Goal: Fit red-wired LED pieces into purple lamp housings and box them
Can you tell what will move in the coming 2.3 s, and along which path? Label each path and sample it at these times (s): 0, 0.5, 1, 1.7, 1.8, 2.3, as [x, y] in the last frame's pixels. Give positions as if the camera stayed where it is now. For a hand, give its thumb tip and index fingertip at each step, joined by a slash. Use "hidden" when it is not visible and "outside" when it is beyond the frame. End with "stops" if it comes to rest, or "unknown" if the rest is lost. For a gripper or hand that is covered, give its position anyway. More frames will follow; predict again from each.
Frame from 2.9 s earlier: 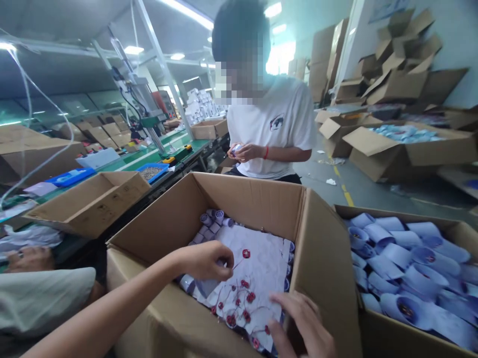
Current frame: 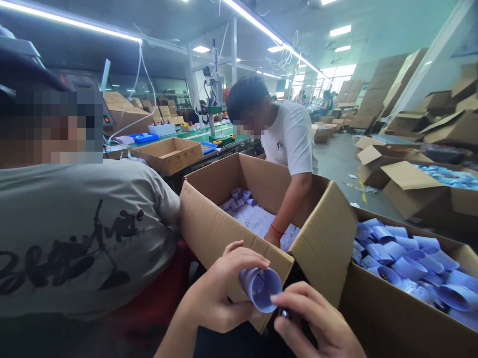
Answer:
purple lamp housing: [261, 287] [264, 289] [267, 294] [273, 291] [274, 292] [275, 285]
left hand: [257, 311]/[268, 272] [261, 309]/[276, 277] [268, 313]/[279, 281] [269, 320]/[267, 270] [269, 324]/[265, 267] [272, 287]/[260, 254]

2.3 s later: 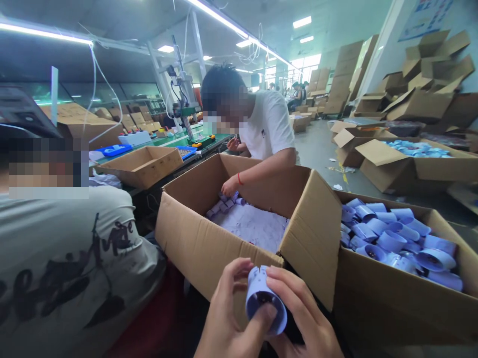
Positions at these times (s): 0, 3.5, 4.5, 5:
purple lamp housing: hidden hidden [281, 253] [266, 296]
red-wired LED piece: hidden hidden [301, 226] [306, 234]
left hand: [263, 303]/[247, 266] [263, 216]/[252, 215] [293, 276]/[273, 233] [284, 323]/[279, 274]
right hand: [266, 320]/[266, 284] [278, 220]/[277, 211] [306, 227]/[299, 219] [305, 241]/[301, 233]

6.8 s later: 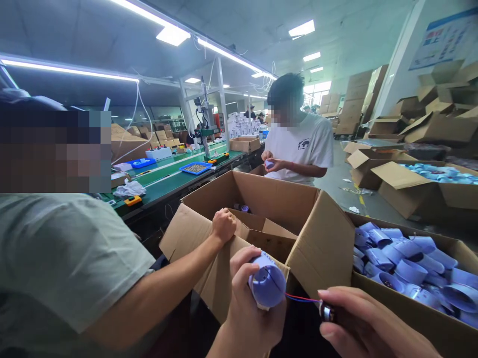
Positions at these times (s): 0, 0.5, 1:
purple lamp housing: [267, 282] [280, 284] [284, 285]
left hand: [274, 285]/[258, 265] [275, 279]/[277, 273] [219, 205]/[227, 216]

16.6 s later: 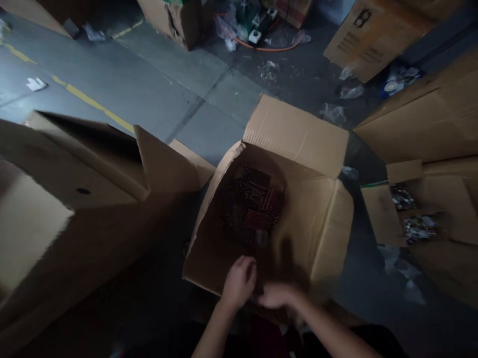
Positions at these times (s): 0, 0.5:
left hand: [250, 266]/[256, 265] [234, 243]/[234, 238]

